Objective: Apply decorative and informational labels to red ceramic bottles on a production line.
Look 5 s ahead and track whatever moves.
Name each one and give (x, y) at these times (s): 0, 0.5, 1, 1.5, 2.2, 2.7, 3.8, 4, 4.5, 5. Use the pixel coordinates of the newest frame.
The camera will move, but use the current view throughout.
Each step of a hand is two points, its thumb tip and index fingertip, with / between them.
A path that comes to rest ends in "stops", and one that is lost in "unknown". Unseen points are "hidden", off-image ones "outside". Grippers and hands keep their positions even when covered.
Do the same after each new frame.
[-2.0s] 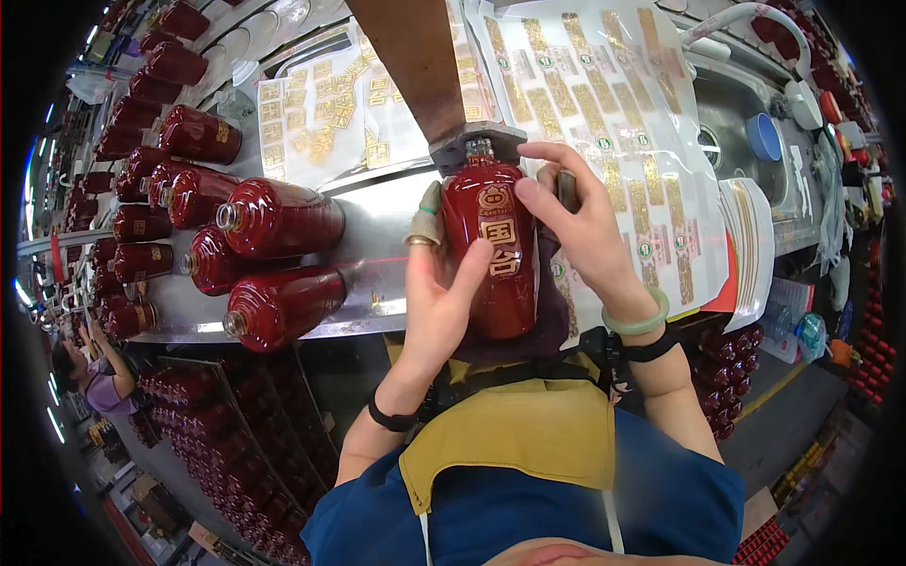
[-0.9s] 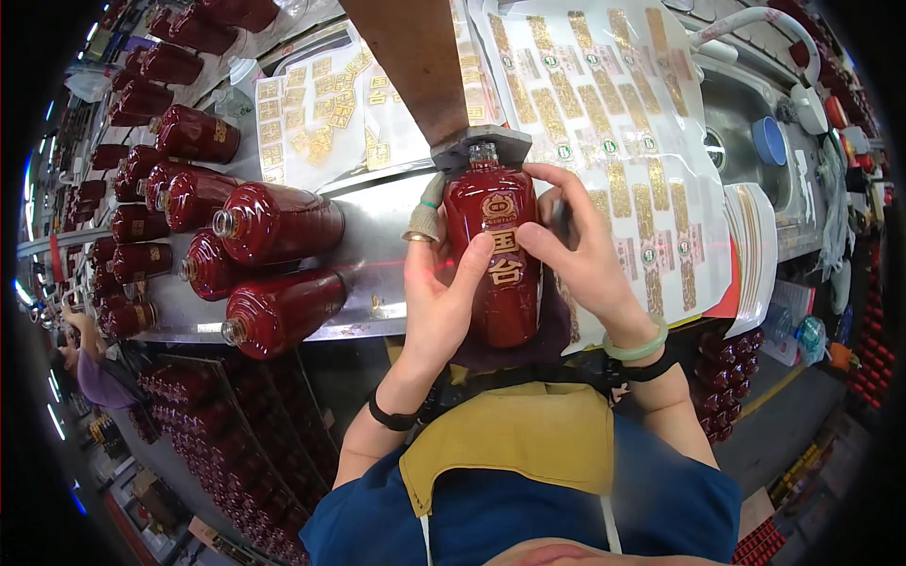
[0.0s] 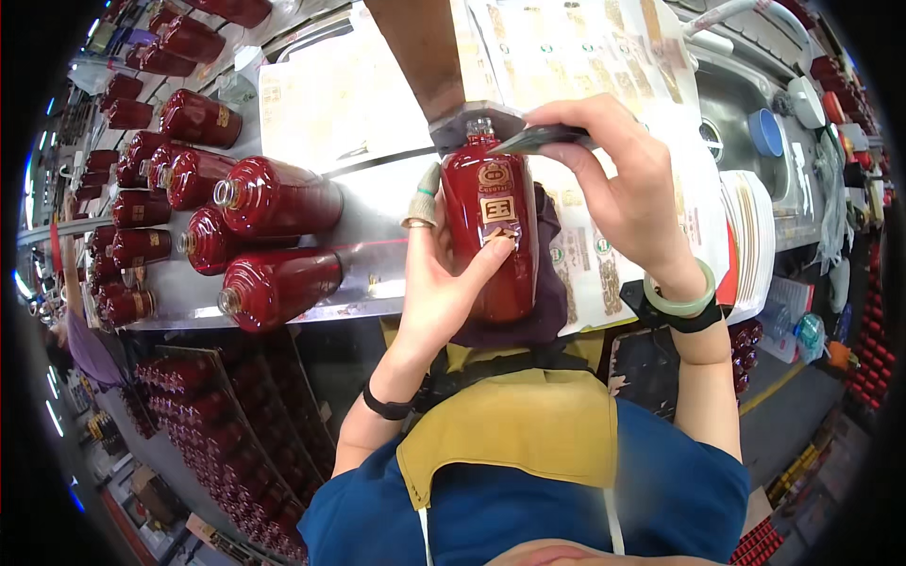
red ceramic bottle with gold characters: (490, 226) (487, 218) (493, 238) (489, 226) (499, 231) (501, 231) (512, 260) stops
dark green scraper card: (535, 139) (481, 291) (455, 194) (591, 172) hidden hidden hidden hidden (607, 279) (583, 246)
gold label strip with green seal: (692, 231) (692, 231) (692, 231) (692, 231) (692, 231) (681, 233) (713, 224) (641, 273) (523, 338) (502, 274)
left hand: (508, 242)/(444, 170) (409, 216)/(429, 177) (371, 222)/(416, 178) (485, 317)/(481, 221) (453, 323)/(470, 213) (426, 299)/(460, 187) (594, 196)/(581, 116) (560, 210)/(556, 155) (497, 321)/(496, 266) (456, 257)/(439, 224)
right hand: (560, 145)/(541, 115) (514, 280)/(499, 273) (485, 200)/(474, 182) (606, 180)/(598, 147) (707, 120)/(700, 119) (669, 192)/(683, 162) (681, 152)/(677, 132) (656, 163)/(674, 100) (564, 317)/(576, 301) (542, 255)/(554, 250)

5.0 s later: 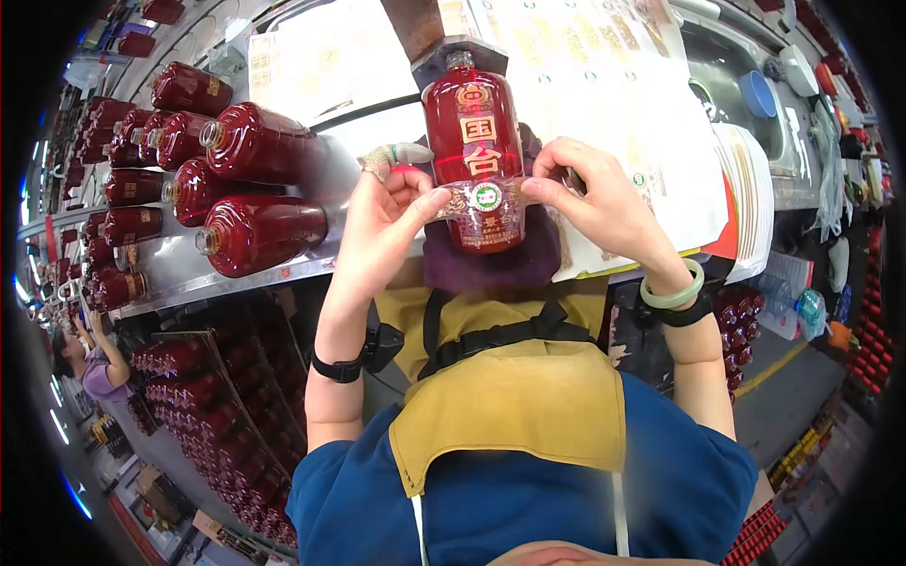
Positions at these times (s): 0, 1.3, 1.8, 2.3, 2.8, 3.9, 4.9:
left hand: (440, 193)/(423, 163) (437, 197)/(423, 165) (438, 196)/(424, 163) (438, 199)/(423, 161) (439, 199)/(423, 163) (443, 197)/(420, 164) (464, 205)/(422, 135)
right hand: (530, 188)/(542, 185) (524, 187)/(532, 184) (525, 186)/(532, 185) (524, 186)/(531, 187) (526, 187)/(531, 186) (541, 169)/(547, 156) (508, 210)/(526, 163)

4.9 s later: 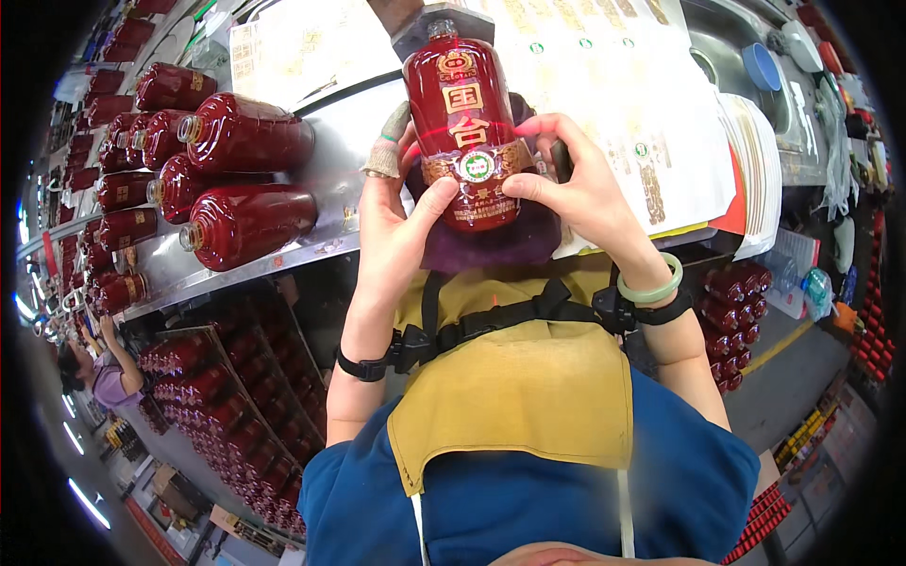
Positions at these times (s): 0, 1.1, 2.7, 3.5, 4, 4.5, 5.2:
dark green scraper card: (561, 158) (536, 178) hidden (558, 159) (545, 159) stops
gold label strip with green seal: (477, 166) (477, 166) (486, 166) (474, 176) (474, 176) (475, 175) (462, 180)
left hand: (455, 182)/(408, 112) (454, 180)/(408, 115) (492, 252)/(457, 175) (485, 216)/(432, 155) (457, 173)/(410, 120) (461, 169)/(407, 112) (425, 169)/(419, 124)
right hand: (503, 185)/(520, 136) (555, 209)/(545, 204) (483, 224)/(522, 110) (501, 173)/(513, 117) (489, 169)/(504, 120) (489, 170)/(505, 121) (475, 178)/(505, 124)

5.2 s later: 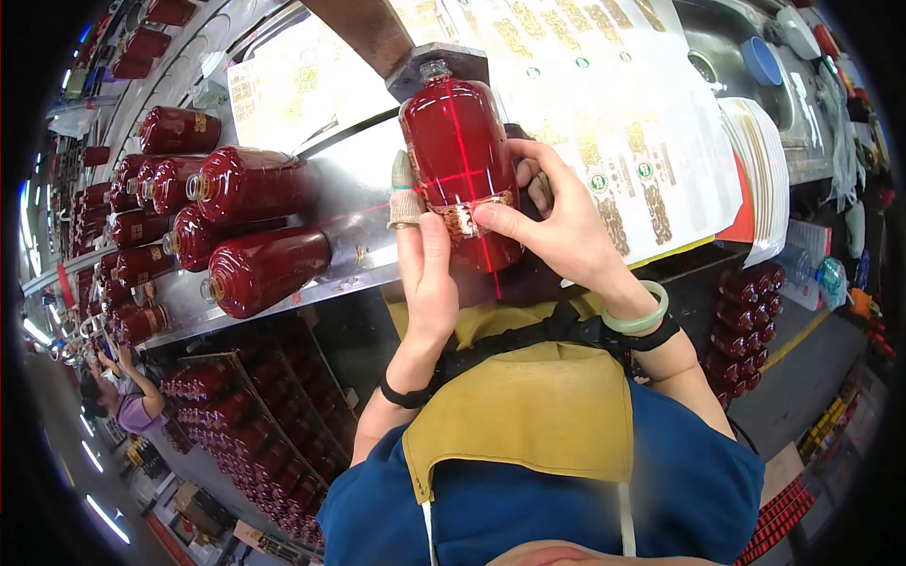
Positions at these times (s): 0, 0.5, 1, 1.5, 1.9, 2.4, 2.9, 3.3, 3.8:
dark green scraper card: (542, 191) (551, 190) (552, 190) (553, 191) (552, 193) (560, 195) (526, 219) (570, 194) (551, 211)
gold label strip with green seal: (467, 218) (470, 216) (471, 215) (480, 215) (480, 214) (482, 214) (473, 213) (483, 209) (485, 212)
left hand: (430, 212)/(421, 164) (486, 209)/(425, 159) (476, 212)/(425, 161) (469, 213)/(414, 156) (467, 216)/(413, 160) (472, 211)/(409, 154) (504, 248)/(426, 157) (511, 256)/(418, 158) (441, 205)/(408, 152)
right hand: (479, 218)/(507, 155) (492, 210)/(505, 155) (492, 211)/(506, 156) (498, 210)/(506, 154) (498, 212)/(507, 155) (569, 185)/(566, 161) (535, 199)/(529, 173) (580, 176)/(572, 154) (561, 192)/(551, 170)

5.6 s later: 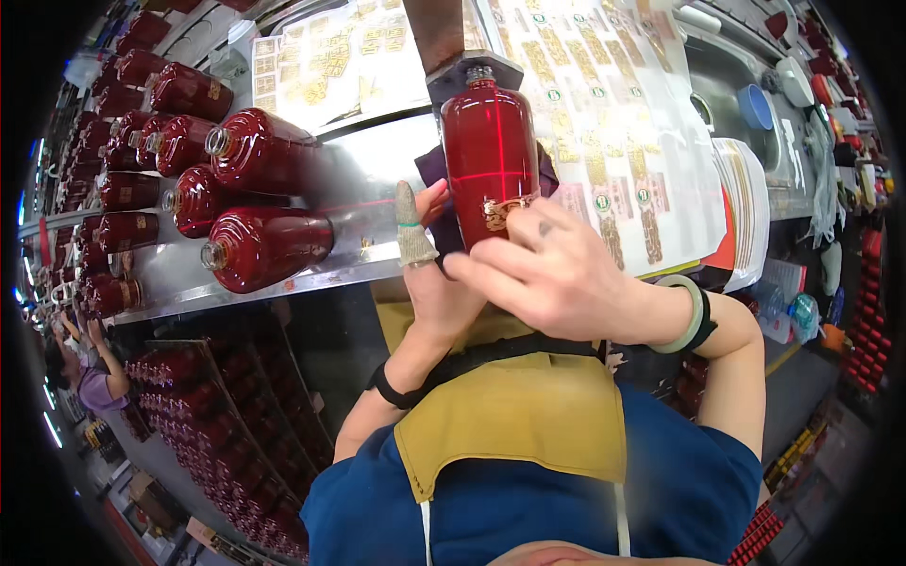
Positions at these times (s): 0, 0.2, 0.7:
dark green scraper card: (447, 265) (472, 190) (547, 134)
left hand: (512, 251)/(437, 182) (506, 251)/(437, 184) (499, 253)/(477, 198)
right hand: (501, 240)/(480, 218) (512, 227)/(489, 215) (554, 147)/(549, 129)

